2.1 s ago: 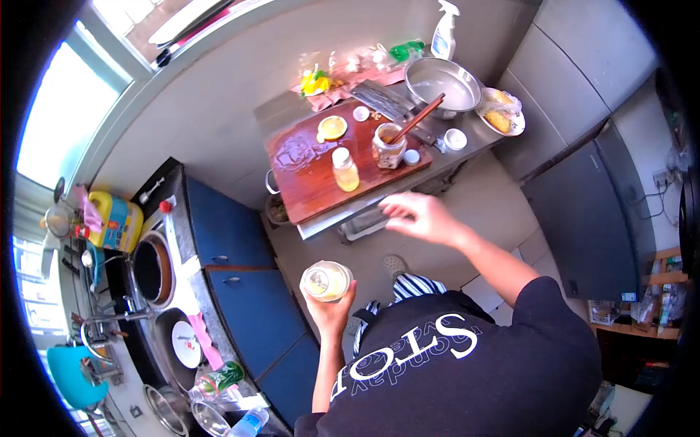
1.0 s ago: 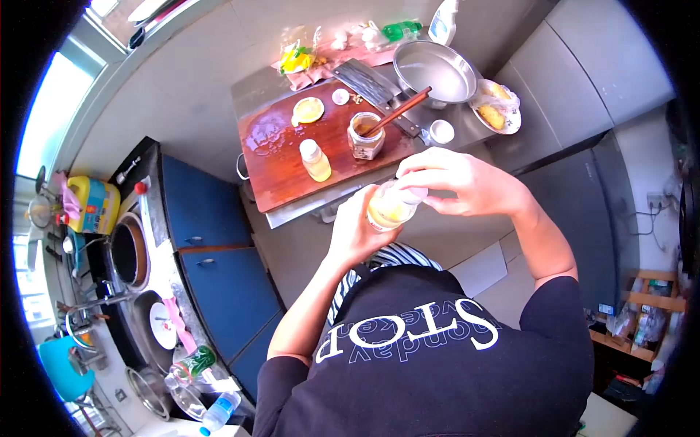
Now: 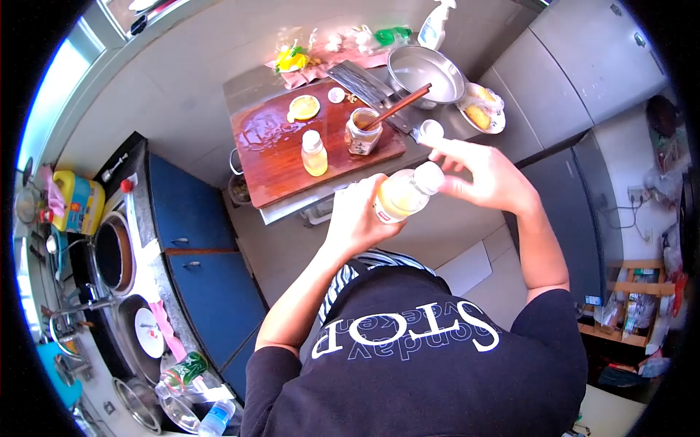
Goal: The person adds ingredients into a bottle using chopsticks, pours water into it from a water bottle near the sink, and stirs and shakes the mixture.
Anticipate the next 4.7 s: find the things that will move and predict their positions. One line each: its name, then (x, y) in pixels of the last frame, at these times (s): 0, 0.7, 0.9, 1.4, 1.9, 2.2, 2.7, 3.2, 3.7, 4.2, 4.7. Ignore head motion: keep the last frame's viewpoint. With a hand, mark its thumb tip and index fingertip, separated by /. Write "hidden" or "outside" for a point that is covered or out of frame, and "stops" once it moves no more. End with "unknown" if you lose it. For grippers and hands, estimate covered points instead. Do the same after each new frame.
clear bottle of lemon drink: (404, 194) (409, 216) (415, 209) (472, 120) (475, 102) stops
white bottle cap: (429, 177) (427, 199) (436, 199) (485, 112) (485, 96) stops
brown wooden chopstick: (398, 106) (398, 106) (398, 106) (398, 106) (398, 106) (396, 105) (406, 97) (414, 80) (400, 89) (410, 106) (418, 121)
brown wooden chopstick: (398, 109) (398, 109) (398, 109) (398, 109) (398, 109) (399, 109) (411, 101) (419, 87) (407, 94) (418, 110) (425, 123)
left hand: (402, 222)/(384, 175) (413, 240)/(398, 201) (420, 234)/(404, 192) (394, 173)/(380, 154) (383, 158)/(345, 143) (385, 138)/(343, 119) (383, 139)/(349, 120) unknown
right hand: (432, 178)/(432, 158) (419, 198)/(434, 190) (429, 197)/(438, 184) (476, 113)/(483, 103) (482, 91)/(487, 77) (390, 111)/(387, 98) (400, 98)/(400, 95) (407, 76)/(409, 79) (393, 90)/(395, 90) (404, 109)/(405, 105) (410, 122)/(410, 115)

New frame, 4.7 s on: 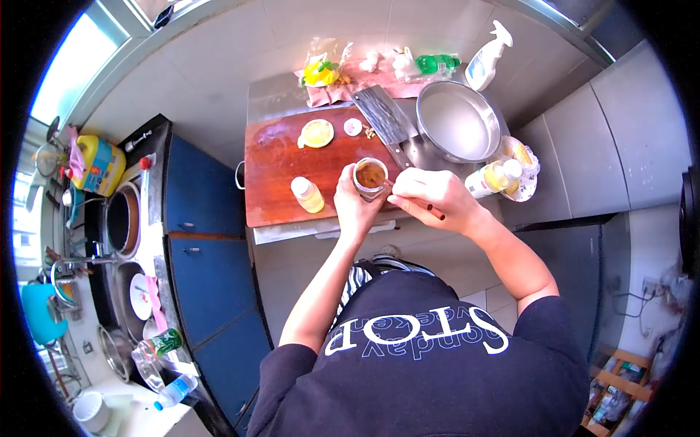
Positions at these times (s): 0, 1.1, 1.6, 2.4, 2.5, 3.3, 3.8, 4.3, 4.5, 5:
clear bottle of lemon drink: (492, 178) (492, 178) (492, 178) (485, 223) (476, 233) (451, 237) (406, 246) (369, 248) (365, 245) (355, 230)
white bottle cap: (512, 169) (512, 169) (512, 169) hidden hidden (494, 184) (461, 190) (464, 190) stops
brown wooden chopstick: (411, 200) (427, 209) (406, 195) (398, 201) (398, 201) (398, 201) (398, 201) (398, 181) (414, 166) (440, 137)
brown wooden chopstick: (418, 205) (427, 216) (401, 199) (395, 200) (395, 200) (395, 200) (395, 200) (391, 185) (392, 207) (392, 207)
left hand: (387, 189)/(353, 163) (385, 192)/(352, 162) (385, 201)/(345, 173) (481, 250)/(478, 199) (475, 257)/(470, 213) (444, 263)/(456, 219) (410, 272)/(407, 228) (381, 268)/(365, 225) (379, 265)/(362, 225) (370, 249)/(347, 211)
right hand: (399, 202)/(401, 194) (413, 210)/(418, 204) (396, 203)/(396, 187) (490, 213)/(503, 206) (476, 227)/(490, 221) (497, 196)/(499, 175) (453, 194)/(462, 176) (403, 184)/(394, 174) (413, 176)/(407, 166) (434, 142)/(431, 133)

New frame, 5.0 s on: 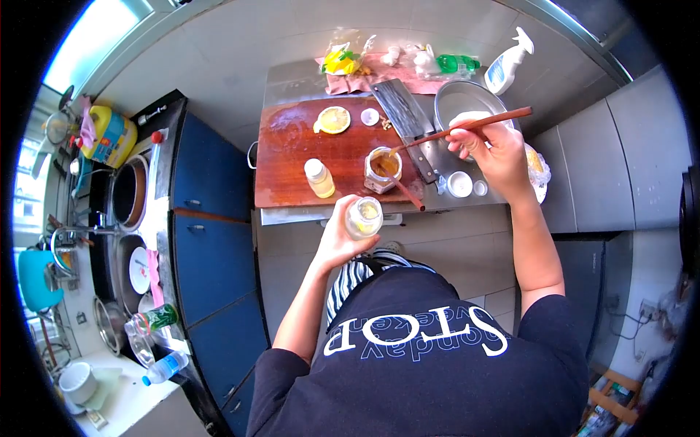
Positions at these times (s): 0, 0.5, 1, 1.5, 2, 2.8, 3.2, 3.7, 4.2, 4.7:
clear bottle of lemon drink: (364, 217) (364, 197) (357, 203) (349, 209) (330, 223) (330, 222) (327, 224) (320, 228) stops
brown wooden chopstick: (459, 129) (472, 123) (488, 135) (392, 181) (354, 187) (347, 182) (356, 206) (348, 207) (342, 180) (322, 210)
left hand: (377, 238)/(358, 198) (377, 219)/(354, 183) unknown
right hand: (452, 134)/(450, 125) (465, 127)/(462, 116) (488, 143)/(483, 122) (381, 198)/(373, 187) (345, 215)/(339, 210) (343, 211)/(338, 208) (353, 221)/(357, 213) (345, 220)/(346, 215) (351, 180)/(355, 178) (344, 213)/(347, 205)

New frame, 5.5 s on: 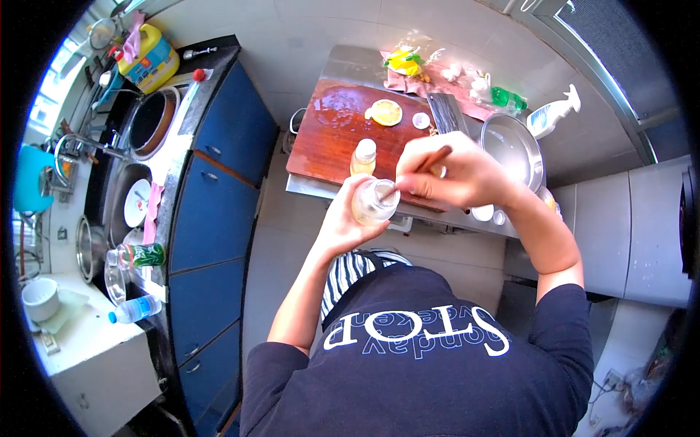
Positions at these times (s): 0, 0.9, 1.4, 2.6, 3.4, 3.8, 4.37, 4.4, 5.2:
clear bottle of lemon drink: (375, 202) (317, 157) (311, 145) stops
brown wooden chopstick: (418, 172) (311, 119) (302, 109) (298, 92) (306, 111) (300, 109) (300, 108) (298, 104) (310, 71)
left hand: (387, 224)/(370, 177) (336, 175)/(307, 139) (329, 157)/(303, 123) stops
right hand: (403, 189)/(407, 184) (305, 129)/(313, 125) (287, 112)/(297, 107) (288, 99)/(299, 97) (299, 130)/(307, 121) (291, 123)/(299, 114) (295, 123)/(300, 118) (290, 118)/(296, 114) (300, 61)/(313, 62)

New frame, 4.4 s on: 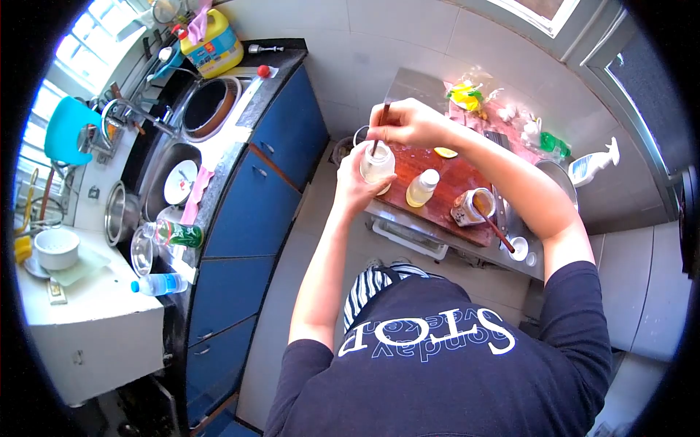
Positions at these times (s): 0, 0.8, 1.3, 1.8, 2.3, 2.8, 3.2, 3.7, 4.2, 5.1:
brown wooden chopstick: (381, 127) (405, 102) (381, 123) (386, 130) (391, 132) (385, 128) (388, 134) (387, 133) (401, 104) (399, 105)
right hand: (372, 139)/(377, 135) (398, 90)/(408, 94) (373, 132)/(377, 130) (377, 140)/(382, 134) (380, 142)/(386, 139) (377, 142)/(380, 138) (381, 151)/(386, 146) (377, 146)/(383, 140) (393, 93)/(400, 97) (394, 108)/(397, 103)

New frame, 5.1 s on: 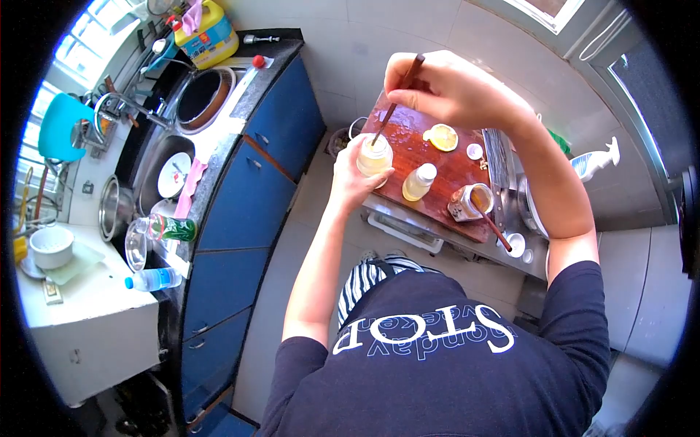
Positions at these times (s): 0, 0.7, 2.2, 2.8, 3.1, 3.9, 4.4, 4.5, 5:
clear bottle of lemon drink: (374, 158) (374, 159) (246, 157) (189, 202) (210, 180) (468, 291) (511, 290) (513, 292) (519, 296)
white bottle cap: (528, 256) (528, 256) hidden hidden hidden (520, 253) (512, 290) (514, 290) (521, 294)
brown wooden chopstick: (398, 97) (411, 89) (280, 80) hidden hidden hidden hidden hidden hidden
left hand: (392, 170)/(373, 138) (393, 170)/(372, 138) (270, 163)/(240, 141) (203, 207)/(179, 194) (227, 192)/(203, 163) (468, 309)/(478, 269) (502, 305)/(523, 276) (505, 307)/(528, 278) (508, 310)/(533, 284)
right hand: (393, 100)/(396, 95) (412, 84)/(414, 82) (306, 41)/(304, 44) (174, 139)/(173, 131) (229, 49)/(224, 42) (521, 261)/(535, 247) (530, 307)/(541, 287) (532, 309)/(541, 291) (533, 307)/(546, 294)

